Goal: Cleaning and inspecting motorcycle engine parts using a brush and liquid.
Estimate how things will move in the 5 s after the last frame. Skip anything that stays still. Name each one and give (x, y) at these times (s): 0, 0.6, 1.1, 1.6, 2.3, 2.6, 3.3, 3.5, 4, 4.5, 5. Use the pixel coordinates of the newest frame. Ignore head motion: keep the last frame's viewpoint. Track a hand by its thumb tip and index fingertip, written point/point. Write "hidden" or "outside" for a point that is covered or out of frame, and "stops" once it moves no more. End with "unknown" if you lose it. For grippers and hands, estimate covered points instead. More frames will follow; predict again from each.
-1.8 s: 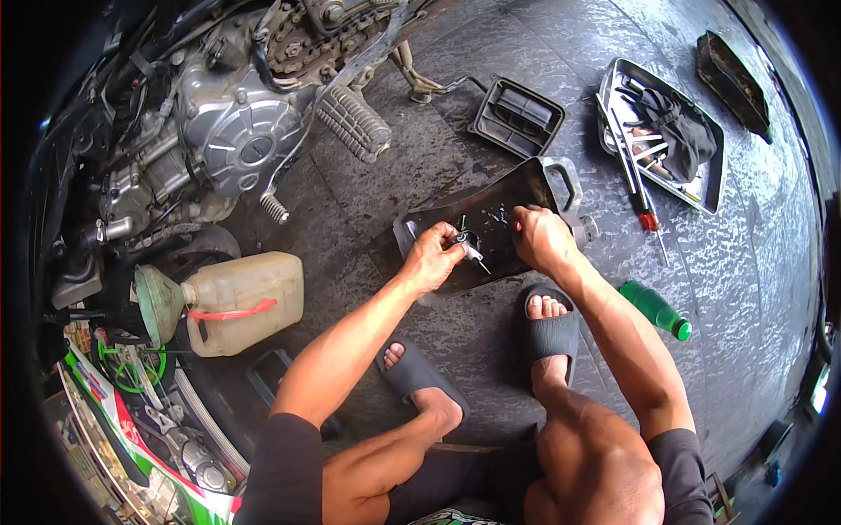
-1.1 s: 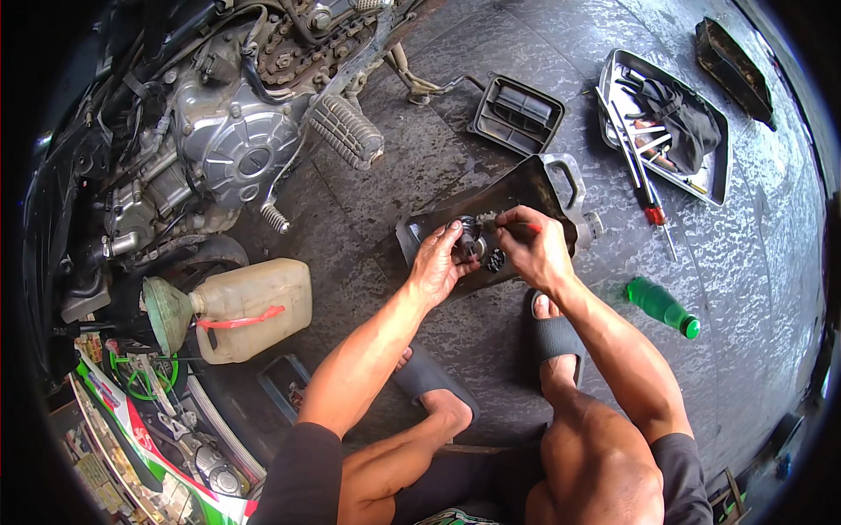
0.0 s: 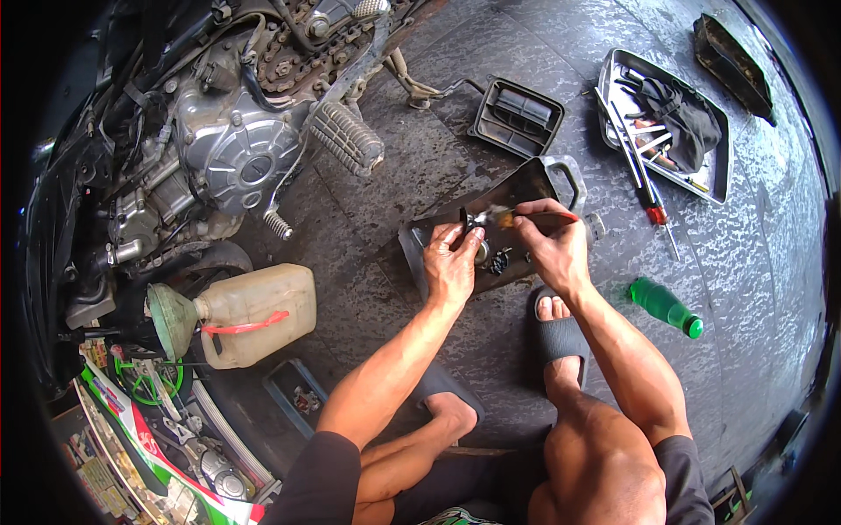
red-handled cleaning brush: (528, 219) (535, 198) (529, 219) (523, 217) (520, 226) (513, 218) (511, 243) (519, 243) (519, 230) (559, 215) (525, 249)
carburetor slide with needle: (472, 222) (464, 225) (477, 229) (467, 235) (460, 233) (462, 232) (463, 229) (465, 236) (471, 233) (513, 211) (520, 198)
left hand: (480, 231)/(474, 227) (465, 229)/(470, 228) (467, 232)/(479, 222) (480, 239)/(473, 221) (470, 236)/(462, 222) (469, 233)/(462, 221) (456, 227)/(449, 233) (448, 226)/(451, 233) (444, 227)/(464, 228) (516, 219)/(504, 203) (479, 269)/(476, 237)
right hand: (525, 212)/(525, 205) (524, 204)/(523, 199) (515, 221)/(515, 214) (510, 220)/(512, 214) (510, 229)/(511, 221) (515, 223)/(519, 217) (497, 246)/(499, 237) (504, 245)/(506, 235) (503, 235)/(506, 220) (554, 215)/(561, 208) (527, 247)/(536, 249)

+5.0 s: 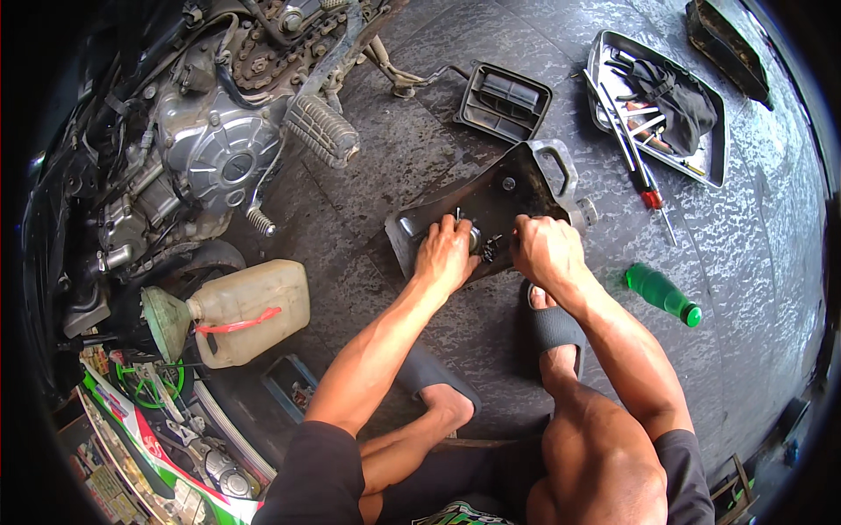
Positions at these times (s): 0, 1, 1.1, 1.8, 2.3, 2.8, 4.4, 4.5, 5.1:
red-handled cleaning brush: (515, 236) (466, 231) (470, 240) (461, 252) (476, 242) (496, 227) (477, 236) (477, 236) (498, 232)
metal carburetor float bowl: (469, 238) (453, 232) stops
left hand: (470, 258)/(466, 226) (438, 225)/(469, 217) (436, 226)/(467, 215) (435, 221)/(468, 232) (433, 227)/(462, 212) (433, 225)/(465, 213) (425, 217)/(462, 222) (422, 216)/(461, 218) (441, 208)/(452, 211)
right hand: (517, 234)/(526, 236) (487, 256)/(477, 236) (485, 257)/(485, 242) (491, 280)/(468, 262) (496, 235)/(484, 239) (500, 219)/(489, 221) (490, 231)/(481, 234) (495, 226)/(485, 230) (500, 226)/(492, 228)

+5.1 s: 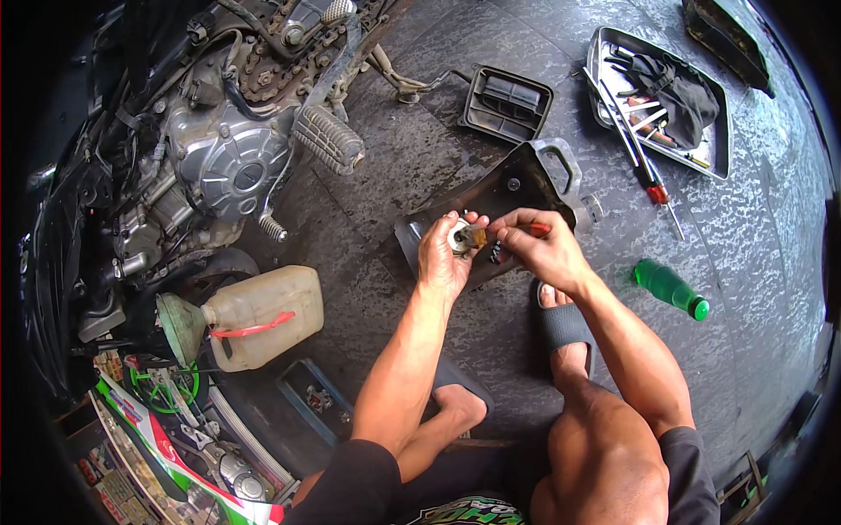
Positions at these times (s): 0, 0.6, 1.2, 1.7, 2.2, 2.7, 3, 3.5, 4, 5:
red-handled cleaning brush: (505, 232) (513, 224) (475, 242) (483, 244) (488, 262) (480, 281) (482, 281) (486, 250) (496, 229) (525, 224)
left hand: (449, 210)/(460, 213) (429, 217)/(448, 225) (444, 218)/(457, 224) (446, 226)/(466, 230) (432, 223)/(450, 217) (432, 218)/(448, 214) (430, 216)/(450, 211) (398, 216)/(472, 212) (433, 212)/(469, 220) (457, 228)/(447, 229)
right hand: (506, 226)/(498, 229) (512, 239)/(518, 236) (494, 280)/(476, 265) (492, 230)/(492, 231) (482, 273)/(469, 256) (487, 289)/(474, 274) (484, 290)/(474, 276) (478, 251)/(472, 252) (482, 237)/(479, 225) (519, 227)/(532, 229)

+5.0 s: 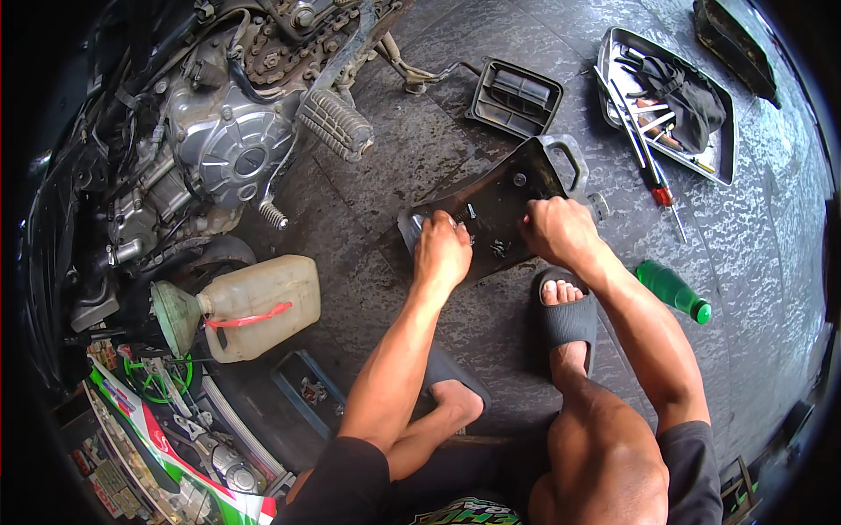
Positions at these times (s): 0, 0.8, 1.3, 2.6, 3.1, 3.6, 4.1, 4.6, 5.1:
red-handled cleaning brush: (528, 220) (568, 182) (545, 152) stops
small screws and jets: (499, 247) (499, 247) (499, 247) (499, 247) (499, 247) (499, 247) (456, 239) (450, 236) (446, 239)
metal coil spring: hidden hidden (414, 221) (412, 222) (436, 226) (454, 222) (474, 218) hidden hidden
left hand: (461, 222)/(451, 222) (453, 228)/(446, 214) (418, 232)/(407, 229) (414, 233)/(405, 230) (446, 237)/(451, 231) (474, 227)/(457, 214) (440, 219)/(452, 223) (429, 222)/(443, 217) (415, 227)/(436, 220)
right hand: (524, 223)/(537, 225) (554, 188)/(562, 176) (498, 237)/(490, 212) (471, 235)/(468, 226) (490, 218)/(482, 202) (510, 193)/(525, 204) (494, 216)/(496, 204) (497, 232)/(482, 221) (500, 217)/(496, 206)

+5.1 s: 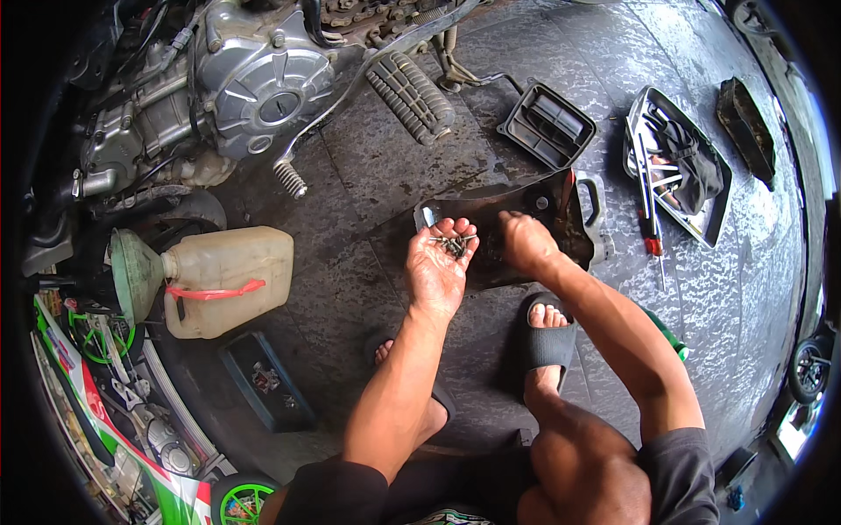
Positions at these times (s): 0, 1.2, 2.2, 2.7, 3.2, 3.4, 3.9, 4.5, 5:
metal carburetor float bowl: hidden hidden (448, 248) (448, 248) (486, 230) (469, 225) (493, 221) (501, 227) (460, 215)
small screws and jets: (453, 245) (443, 234) (421, 247) (418, 247) (454, 257) (468, 261) (480, 263) (497, 266) (482, 238)
left hand: (423, 227)/(448, 224) (410, 208)/(435, 217) (413, 205)/(427, 208) (415, 216)/(422, 206) (463, 221)/(475, 247) (470, 220)/(483, 233) (497, 226)/(509, 220) (507, 230)/(515, 241) (463, 207)/(486, 221)
right hand: (504, 234)/(501, 222) (512, 234)/(509, 225) (482, 232)/(478, 222) (468, 233)/(469, 226) (502, 226)/(507, 221) (508, 212)/(503, 214) (517, 209)/(505, 205) (539, 225)/(535, 215) (511, 297)/(519, 278)

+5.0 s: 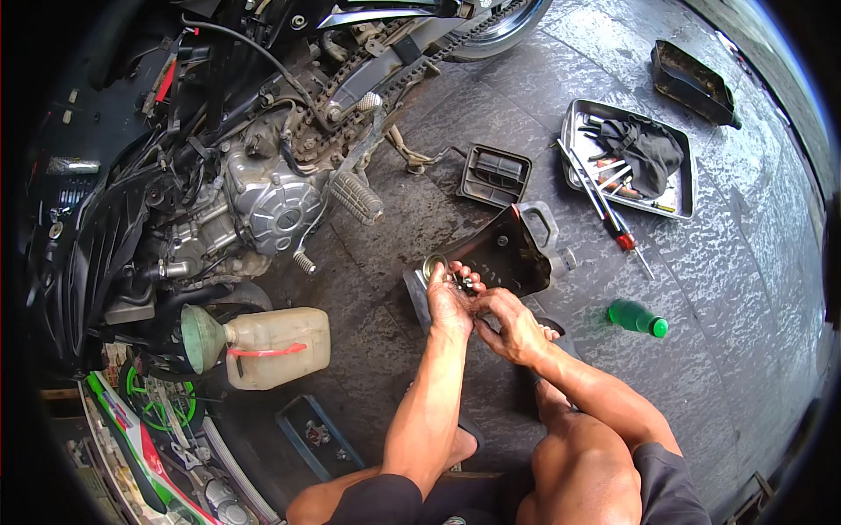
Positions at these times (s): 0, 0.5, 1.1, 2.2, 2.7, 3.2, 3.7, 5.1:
metal carburetor float bowl: (434, 268) (433, 260) (438, 262) (470, 260) (475, 264) (477, 268) (478, 266) (384, 453)
green plastic bottle: (636, 318) (636, 318) (606, 310) (552, 291) (565, 293) (563, 289) (582, 271) (601, 320)
left hand: (438, 262)/(457, 267) (435, 257)/(456, 264) (441, 258)/(463, 267) (474, 261)/(480, 257) (467, 271)/(468, 243) (465, 267)/(464, 236) (462, 267)/(468, 246) (390, 450)/(403, 452)
right hand: (481, 319)/(480, 302) (634, 340)/(609, 345) (638, 295)/(621, 294) (525, 316)/(568, 271) (533, 322)/(575, 268) (534, 316)/(577, 264) (576, 290)/(603, 255) (522, 427)/(524, 425)

